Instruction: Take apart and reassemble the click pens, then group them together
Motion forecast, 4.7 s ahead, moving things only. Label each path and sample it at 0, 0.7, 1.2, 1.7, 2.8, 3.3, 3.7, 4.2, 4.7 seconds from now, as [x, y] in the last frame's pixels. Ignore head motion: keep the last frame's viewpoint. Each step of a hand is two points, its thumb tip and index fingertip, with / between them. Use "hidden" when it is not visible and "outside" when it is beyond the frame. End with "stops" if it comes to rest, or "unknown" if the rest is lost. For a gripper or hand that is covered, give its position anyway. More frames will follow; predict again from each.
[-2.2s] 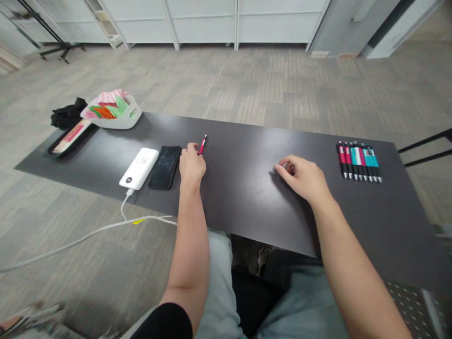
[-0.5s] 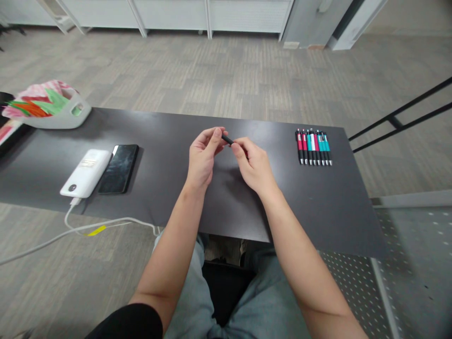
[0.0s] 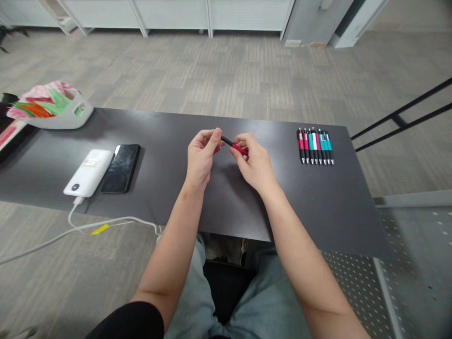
black pen grip section: [227, 141] [233, 138] [228, 137] [226, 135] [226, 139] [225, 139] [221, 137] [194, 127] [202, 145]
left hand: [221, 125]/[218, 137] [201, 151]/[202, 150] [222, 134]/[222, 129] [231, 127]/[233, 135] [234, 127]/[224, 139] [234, 125]/[223, 140] [224, 122]/[218, 136] [189, 111]/[190, 123] [205, 148]/[203, 147]
right hand: [230, 147]/[230, 146] [233, 144]/[234, 148] [230, 139]/[226, 153] [227, 143]/[226, 157] [226, 144]/[231, 148] [227, 143]/[229, 149] [225, 146]/[227, 147] [230, 144]/[231, 149] [229, 143]/[232, 149]

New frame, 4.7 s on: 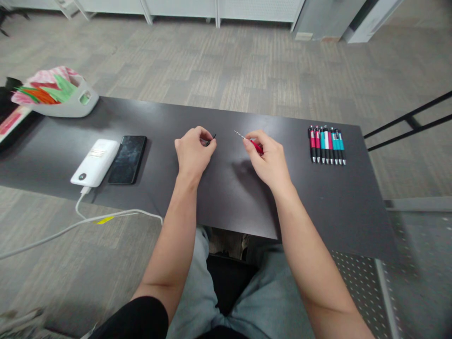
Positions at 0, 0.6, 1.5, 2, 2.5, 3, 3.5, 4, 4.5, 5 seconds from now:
pink click pen barrel: [257, 147] [257, 147] [252, 150] [256, 149] [256, 149] [255, 150] [255, 150] [249, 152] [252, 148] [250, 148]
black pen grip section: [210, 139] [213, 150] hidden hidden hidden [211, 145] stops
thin white ink refill: [241, 136] [240, 135] [236, 143] [238, 138] [238, 139] [237, 140] [237, 141] [233, 146] [223, 138] [218, 143]
small pen spring: [238, 133] [237, 134] [232, 141] [216, 135] hidden hidden hidden hidden hidden hidden
left hand: [213, 143]/[211, 141] [214, 156]/[219, 153] [241, 144]/[231, 142] [214, 130]/[216, 134] [212, 146]/[215, 144] [213, 150]/[214, 144] [214, 150]/[216, 140] [239, 140]/[227, 145] [213, 145]/[212, 144] [215, 157]/[213, 156]
right hand: [241, 138]/[242, 144] [239, 139]/[242, 145] [237, 146]/[235, 150] [243, 143]/[241, 147] [243, 144]/[241, 148] [240, 145]/[240, 149] [240, 145]/[239, 150] [236, 150]/[232, 152] [241, 147]/[242, 150] [241, 150]/[241, 150]

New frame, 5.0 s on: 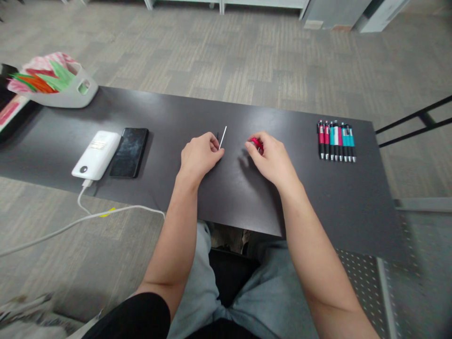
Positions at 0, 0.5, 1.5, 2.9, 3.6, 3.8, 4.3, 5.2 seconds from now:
pink click pen barrel: [256, 143] [253, 148] [249, 134] [243, 142] [240, 144] [240, 144] [240, 144] [247, 139]
left hand: [219, 152]/[217, 150] [219, 149]/[216, 149] [209, 128]/[207, 131] [214, 136]/[212, 133] [207, 131]/[209, 132] [206, 131]/[207, 131] [206, 132]/[207, 132] [227, 144]/[231, 139]
right hand: [246, 144]/[247, 145] [244, 145]/[237, 141] [237, 138]/[239, 137] [236, 154]/[234, 130] [261, 129]/[258, 122] [260, 130]/[257, 123] [259, 130]/[256, 124] [239, 144]/[243, 140]

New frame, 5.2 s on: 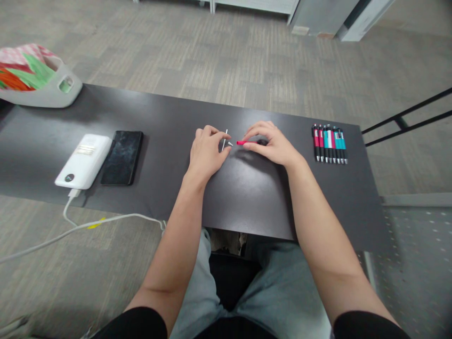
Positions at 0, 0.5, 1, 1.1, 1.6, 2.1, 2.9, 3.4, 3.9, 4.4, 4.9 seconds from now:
pink click pen barrel: [246, 142] [253, 125] [240, 134] [239, 134] [238, 133] [254, 125] [261, 121] [254, 127] [250, 136] [234, 141] [235, 138]
thin white ink refill: [225, 140] [225, 140] [225, 140] [225, 140] [225, 140] [223, 143] [230, 132] [229, 128] [228, 129] [226, 133] [224, 131]
small white click mechanism piece: [230, 144] [233, 134] [231, 128] [231, 128] hidden hidden hidden hidden hidden hidden hidden
left hand: [226, 147]/[230, 142] [226, 134]/[229, 135] [226, 126]/[228, 125] [226, 128]/[230, 126] [230, 125]/[231, 122] [221, 137]/[219, 137] [217, 142]/[215, 146] [216, 122]/[209, 127] [211, 129]/[211, 128] [223, 131]/[220, 124] [231, 123]/[218, 124]
right hand: [240, 147]/[242, 144] [249, 122]/[252, 123] [234, 137]/[235, 134] [233, 138]/[234, 135] [234, 136]/[235, 132] [249, 119]/[252, 117] [260, 120]/[262, 116] [242, 128]/[253, 127] [241, 138]/[245, 134] [228, 147]/[230, 143] [225, 144]/[229, 140]

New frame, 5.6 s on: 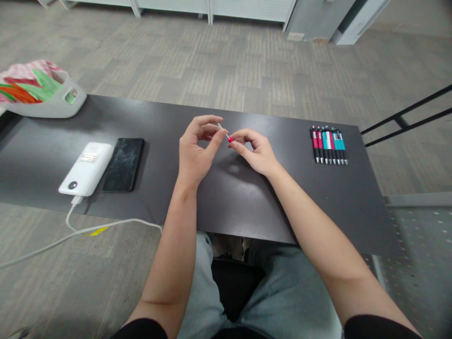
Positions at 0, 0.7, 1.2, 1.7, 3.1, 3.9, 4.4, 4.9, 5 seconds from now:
pink click pen barrel: [233, 141] [234, 140] [233, 140] [232, 140] [240, 139] [247, 132] [246, 138] [245, 139] [244, 141]
thin white ink refill: [224, 131] [224, 130] [224, 131] [225, 132] [236, 117] [232, 124] [228, 131] [228, 136] [229, 138]
small pen spring: hidden hidden hidden hidden hidden [217, 126] [216, 127] [223, 135] [224, 136]
left hand: [232, 127]/[220, 123] [229, 126]/[219, 128] [232, 128]/[221, 128] [232, 129]/[222, 128] [218, 146]/[213, 150] [217, 129]/[213, 130] [213, 126]/[213, 128] [217, 136]/[221, 135] [219, 136]/[223, 135]
right hand: [226, 148]/[228, 143] [227, 144]/[229, 141] [227, 145]/[228, 141] [226, 147]/[227, 142] [232, 138]/[237, 132] [236, 136]/[238, 132] [235, 141]/[235, 137] [235, 144]/[234, 141] [233, 145]/[232, 141]

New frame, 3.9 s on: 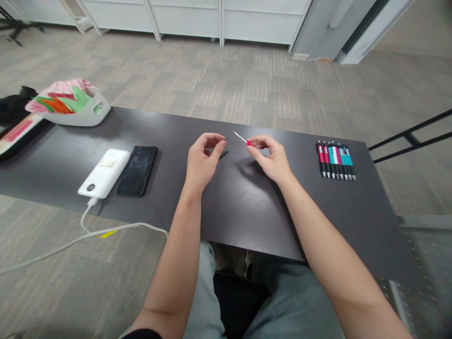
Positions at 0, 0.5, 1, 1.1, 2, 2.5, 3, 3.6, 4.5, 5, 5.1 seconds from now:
pink click pen barrel: [254, 145] [253, 150] [252, 151] [251, 153] [251, 146] [256, 148] [257, 150] [249, 151] [251, 153] [248, 152] [246, 154]
black pen grip section: [223, 154] [223, 154] [223, 154] [223, 154] [224, 155] [226, 143] [227, 143] [236, 148] [237, 149] stops
thin white ink refill: [241, 137] [237, 143] [237, 148] [237, 149] [241, 139] [240, 143] [241, 145] hidden hidden hidden hidden
small pen spring: [227, 138] [226, 139] [231, 146] [233, 148] [237, 135] [236, 141] [236, 144] hidden hidden hidden hidden
left hand: [226, 141]/[222, 142] [223, 139]/[223, 140] [225, 147]/[230, 147] [228, 148]/[232, 147] [220, 157]/[224, 154] [220, 147]/[224, 143] [222, 146]/[225, 142] [241, 144]/[225, 145] [242, 145]/[226, 147] stops
right hand: [244, 148]/[246, 145] [242, 152]/[243, 149] [242, 155]/[242, 152] [241, 156]/[240, 153] [242, 149]/[243, 145] [248, 150]/[247, 147] [248, 153]/[247, 149] [237, 154]/[238, 150] [238, 155]/[240, 150] [240, 153]/[242, 158] [242, 149]/[243, 162]

